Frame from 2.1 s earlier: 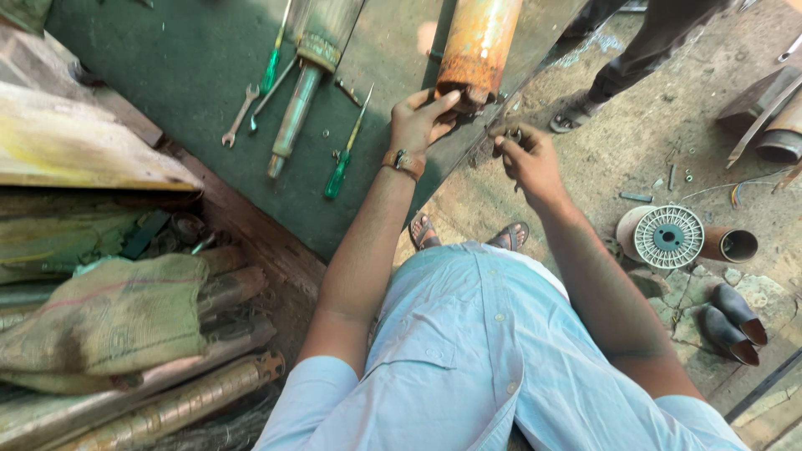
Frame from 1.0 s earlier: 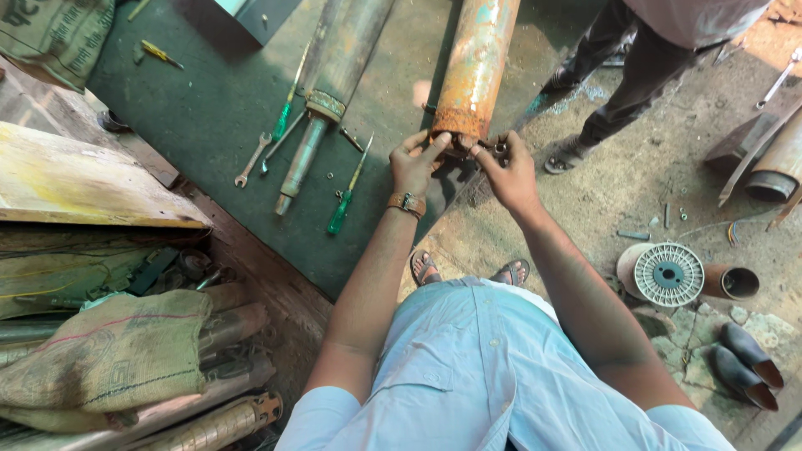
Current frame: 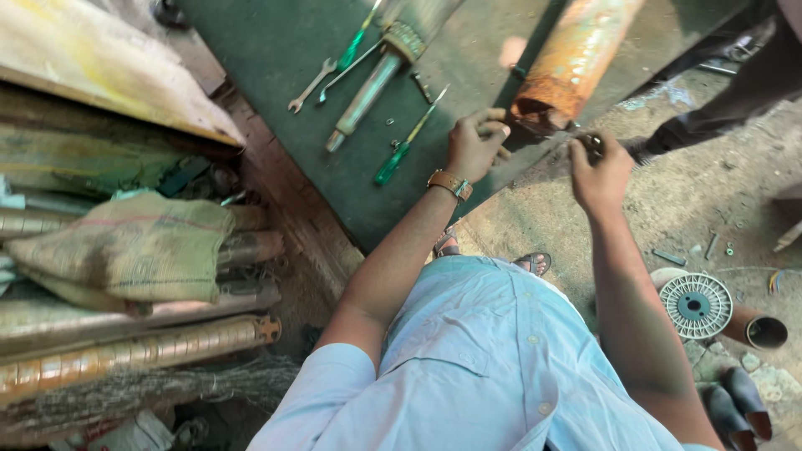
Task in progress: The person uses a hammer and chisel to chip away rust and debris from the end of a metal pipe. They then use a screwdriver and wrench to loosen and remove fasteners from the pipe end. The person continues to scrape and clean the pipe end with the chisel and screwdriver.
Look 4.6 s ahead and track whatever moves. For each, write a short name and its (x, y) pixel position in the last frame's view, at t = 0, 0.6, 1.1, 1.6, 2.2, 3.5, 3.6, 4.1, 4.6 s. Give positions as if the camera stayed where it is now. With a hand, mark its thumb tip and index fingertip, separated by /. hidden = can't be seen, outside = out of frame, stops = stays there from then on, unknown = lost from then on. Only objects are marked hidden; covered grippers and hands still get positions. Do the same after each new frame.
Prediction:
small steel wrench: (594, 147) hidden hidden (424, 149) (414, 149) (392, 109) (390, 105) (403, 110) (403, 110)
left hand: (511, 127)/(506, 112) (297, 152)/(324, 131) (318, 225)/(321, 225) (296, 183)/(296, 186) (395, 150)/(394, 140) (375, 145)/(375, 134) (371, 154)/(372, 137) (414, 180)/(410, 153) (439, 154)/(436, 126)
right hand: (571, 137)/(578, 137) (499, 155)/(499, 171) (405, 143)/(411, 132) (406, 149)/(411, 139) (407, 153)/(411, 143) (409, 118)/(405, 84) (402, 121)/(395, 84) (450, 168)/(463, 177) (510, 203)/(516, 213)

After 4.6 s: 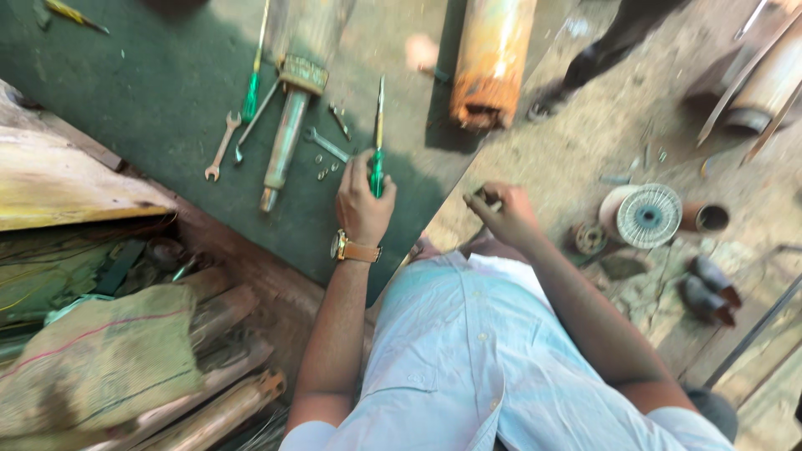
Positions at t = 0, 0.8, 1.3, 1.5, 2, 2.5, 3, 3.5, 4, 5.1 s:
rusty orange metal pipe: (494, 53) (494, 53) outside outside outside outside outside outside outside outside
left hand: (385, 176)/(372, 150) (389, 149)/(374, 132) (512, 124)/(475, 50) (515, 128)/(483, 46) (509, 116)/(477, 52) (518, 109)/(486, 40) (526, 110)/(473, 40) (535, 92)/(473, 41) (537, 87)/(470, 27) outside/(466, 0)
right hand: (468, 198)/(476, 204) (562, 165)/(563, 165) (584, 257)/(579, 259) (579, 293)/(574, 298) (571, 248)/(567, 254) (564, 238)/(558, 241) (574, 224)/(567, 229) (596, 178)/(589, 181) outside unknown

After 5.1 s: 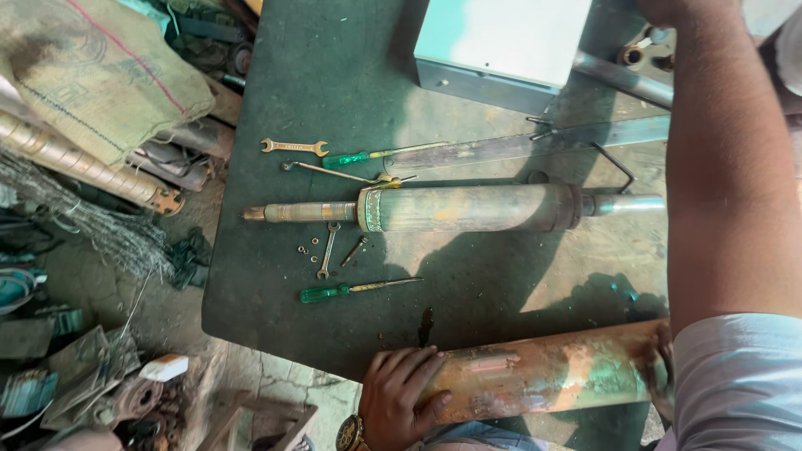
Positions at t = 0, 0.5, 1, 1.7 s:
rusty orange metal pipe: (545, 373) (545, 374) (535, 391) (483, 420)
dark hammer: hidden hidden (761, 44) outside
left hand: (451, 394)/(437, 354) (446, 386)/(434, 352) (440, 397)/(434, 362) (392, 446)/(403, 382)

